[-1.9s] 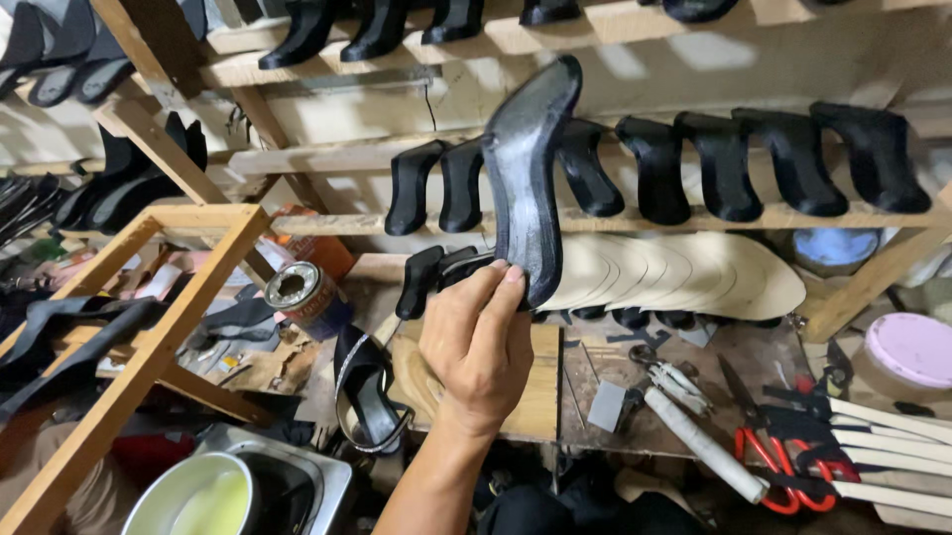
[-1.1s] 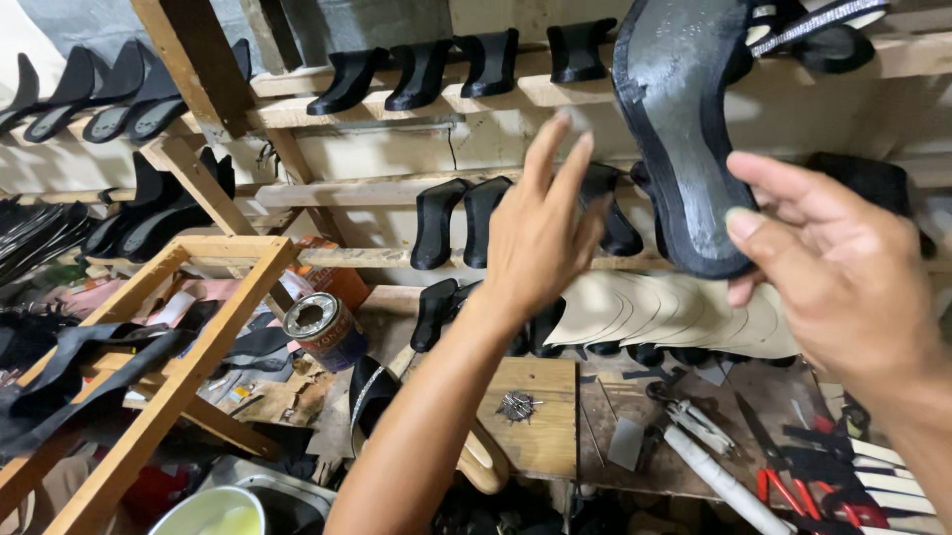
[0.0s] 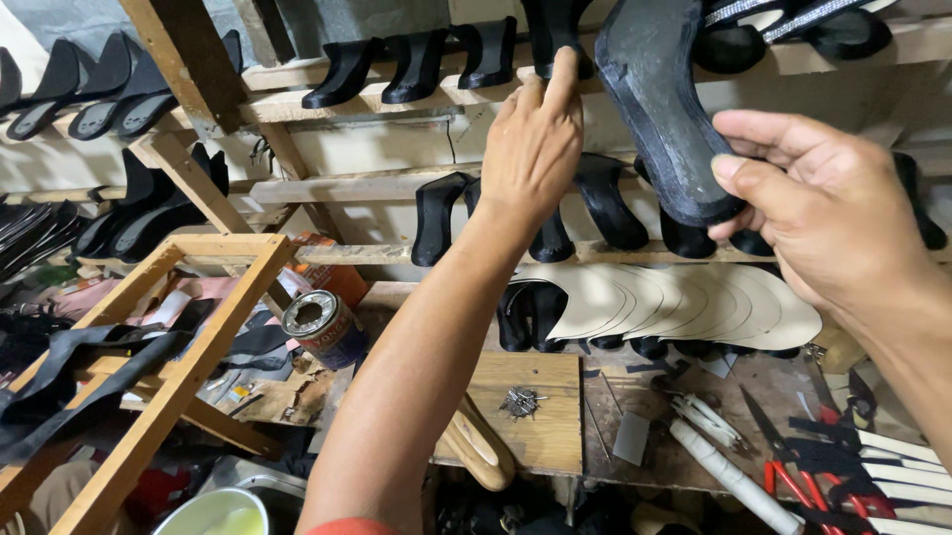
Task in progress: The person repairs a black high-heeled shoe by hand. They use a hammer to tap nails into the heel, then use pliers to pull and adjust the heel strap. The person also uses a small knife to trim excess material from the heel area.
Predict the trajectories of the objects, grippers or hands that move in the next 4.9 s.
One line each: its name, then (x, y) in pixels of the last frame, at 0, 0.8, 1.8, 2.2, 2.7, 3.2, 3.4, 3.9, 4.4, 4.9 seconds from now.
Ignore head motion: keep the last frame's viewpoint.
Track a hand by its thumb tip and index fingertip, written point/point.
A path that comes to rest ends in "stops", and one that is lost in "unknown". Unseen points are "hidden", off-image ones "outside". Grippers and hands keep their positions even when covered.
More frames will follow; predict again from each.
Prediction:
black insole with glossy grey centre: (662, 97) (643, 43) hidden hidden hidden hidden hidden hidden hidden hidden
left hand: (565, 121)/(558, 106) (570, 116)/(571, 92) outside/(610, 514) outside outside outside outside outside outside outside
right hand: (724, 162)/(712, 121) (684, 48)/(679, 25) outside outside outside outside outside outside outside outside

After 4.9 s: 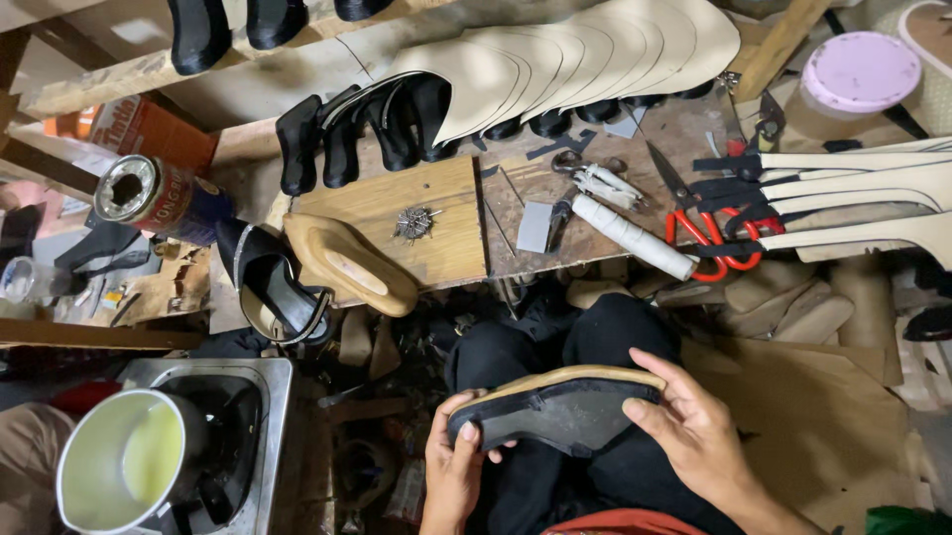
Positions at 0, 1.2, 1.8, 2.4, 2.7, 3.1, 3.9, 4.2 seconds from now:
black pointed insole with grey underside: (562, 415) (557, 381) (551, 385) (580, 389) (591, 383) (587, 380) (553, 387) (589, 379)
wooden shoe last: (562, 379) (548, 364) (547, 367) (584, 399) (593, 396) stops
left hand: (473, 423)/(475, 395) (525, 381)/(510, 365) (537, 401)/(497, 359) (547, 419)/(522, 368) (550, 417)/(524, 367) (550, 417)/(523, 366) (550, 414)/(525, 362) (552, 413)/(528, 360)
right hand: (635, 410)/(636, 361) (585, 411)/(582, 378) (582, 405)/(579, 377) (549, 338)/(552, 320) (469, 219)/(463, 211) (469, 205)/(449, 197) (543, 359)/(537, 359) (493, 253)/(495, 259)

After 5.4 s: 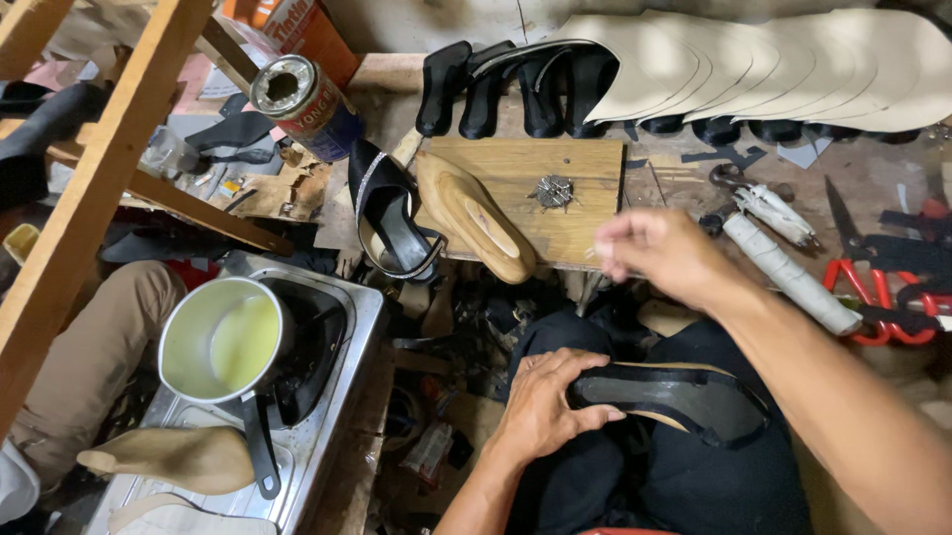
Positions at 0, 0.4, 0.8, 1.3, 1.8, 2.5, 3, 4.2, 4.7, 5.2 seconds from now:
black pointed insole with grey underside: (669, 400) (598, 386) (596, 387) (596, 389) (594, 391) (669, 398) (669, 396) (641, 390) (666, 397) (675, 398)
wooden shoe last: (660, 416) hidden hidden hidden hidden (662, 418) (661, 415) (655, 416) (658, 417) (676, 359)
hammer with white wrapped handle: (778, 265) (778, 265) (778, 265) (778, 265) (778, 265) (778, 265) (772, 254) (713, 402) (762, 252) (777, 273)
left hand: (618, 421)/(602, 362) (616, 419)/(605, 359) (617, 418)/(605, 360) (617, 419)/(608, 361) (616, 422)/(607, 365) (615, 421)/(601, 361) (616, 418)/(602, 357) (614, 422)/(600, 360) (608, 419)/(595, 361) (626, 453)/(586, 402)
right hand: (607, 249)/(601, 247) (617, 380)/(612, 382) (614, 376)/(608, 379) (617, 378)/(611, 379) (605, 384)/(601, 380) (709, 296)/(724, 273) (765, 288)/(782, 240) (700, 429)/(714, 391) (769, 307)/(778, 273) (708, 415)/(725, 371)

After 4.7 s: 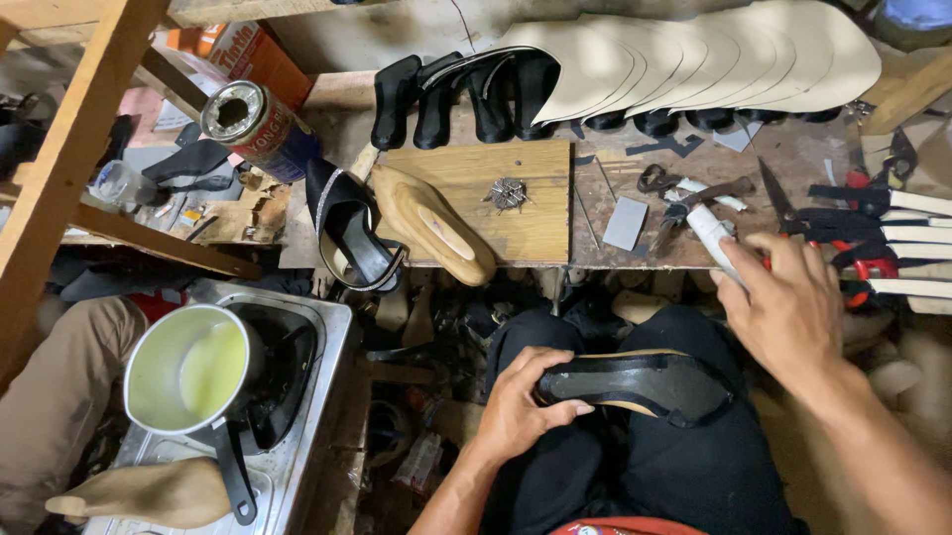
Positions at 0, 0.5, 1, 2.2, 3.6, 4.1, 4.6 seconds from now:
black pointed insole with grey underside: (637, 383) (646, 384) (645, 436) (637, 431) (649, 423) (637, 432) (641, 438)
wooden shoe last: (631, 404) (644, 347) (630, 399) (617, 454) (613, 457) (647, 455) (653, 463)
hammer with white wrapped handle: (710, 235) (727, 254) stops
left hand: (584, 411)/(567, 356) (604, 443)/(561, 397) (636, 446)/(617, 385) (638, 406)/(630, 381) (655, 388)/(644, 365) (652, 391)/(643, 361) (650, 395)/(648, 370)
right hand: (724, 287)/(728, 254) (678, 398)/(692, 353) (635, 481)/(665, 391) (644, 338)/(643, 314) (557, 208)/(547, 196) (672, 380)/(659, 373) (665, 390)/(663, 387)

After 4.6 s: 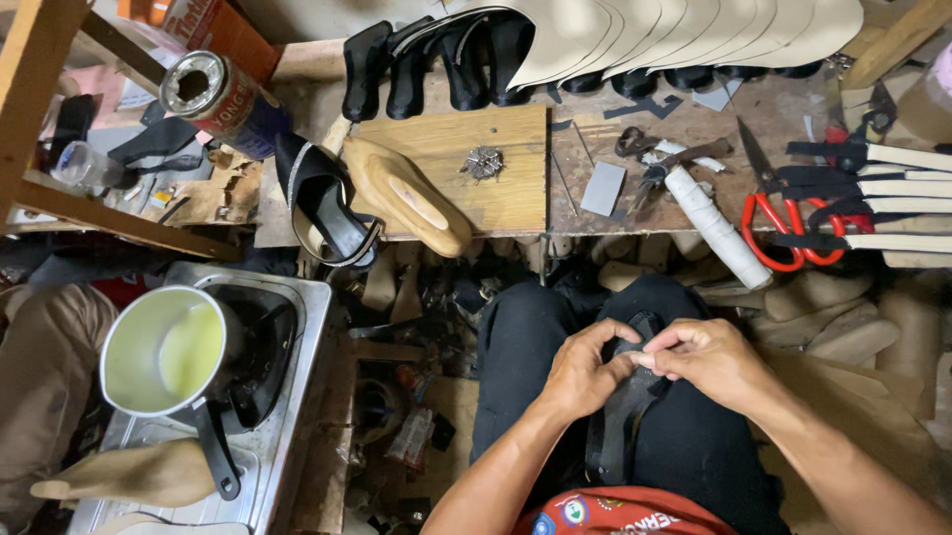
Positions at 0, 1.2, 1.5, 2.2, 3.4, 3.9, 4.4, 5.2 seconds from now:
black pointed insole with grey underside: (625, 404) (618, 405) (617, 404) (617, 404) (603, 311) hidden hidden hidden
wooden shoe last: (637, 428) (634, 424) (634, 419) (636, 417) (633, 310) (615, 316) (614, 326) (621, 338)
hammer with white wrapped handle: (708, 218) (690, 391) (683, 390) (717, 413) (640, 184) stops
left hand: (634, 362)/(632, 338) (626, 358)/(622, 354) (626, 355)/(624, 352) (637, 377)/(620, 337) (569, 286)/(543, 223) (524, 312)/(517, 288) (523, 320)/(509, 301) (510, 328)/(505, 307)
right hand: (650, 358)/(648, 355) (714, 436)/(712, 411) (705, 434)/(705, 413) (702, 431)/(699, 404) (692, 346)/(667, 313) (680, 345)/(684, 303) (668, 343)/(664, 301) (548, 53)/(565, 39)

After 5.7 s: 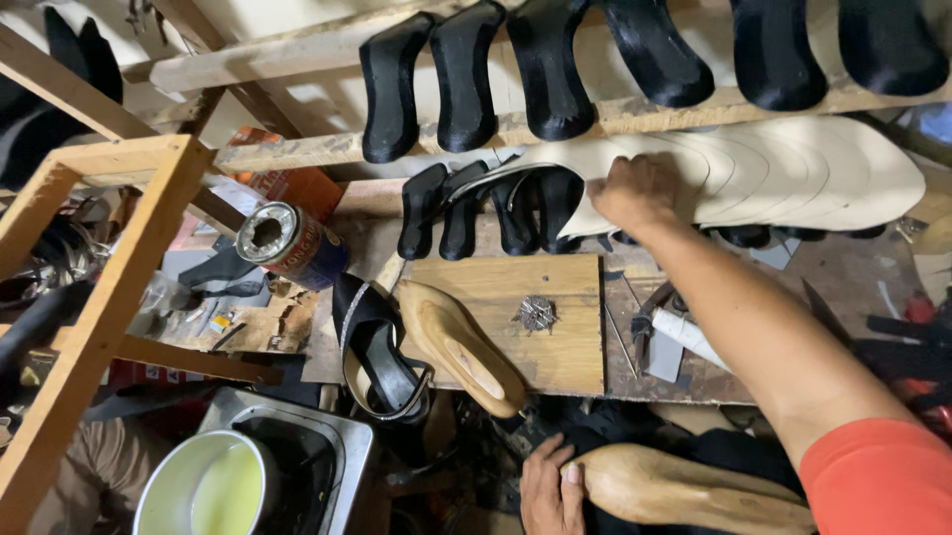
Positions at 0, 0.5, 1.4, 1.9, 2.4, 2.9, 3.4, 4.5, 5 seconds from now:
wooden shoe last: (687, 493) (686, 492) (679, 491) (679, 491) (657, 476) outside outside outside outside
black shoe upper with rhinestone strip: (588, 181) (595, 175) (688, 168) (716, 245) (543, 294) outside outside (765, 534) outside
left hand: (573, 468)/(568, 451) (574, 470)/(569, 453) (627, 237)/(621, 197) (671, 287)/(674, 259) (506, 330)/(526, 310) (671, 514)/(690, 499) (704, 520)/(714, 511) outside outside
right hand: (587, 184)/(617, 181) (615, 167)/(621, 166) (652, 153)/(651, 138) (717, 265)/(718, 251) (710, 524)/(645, 442) outside outside outside outside

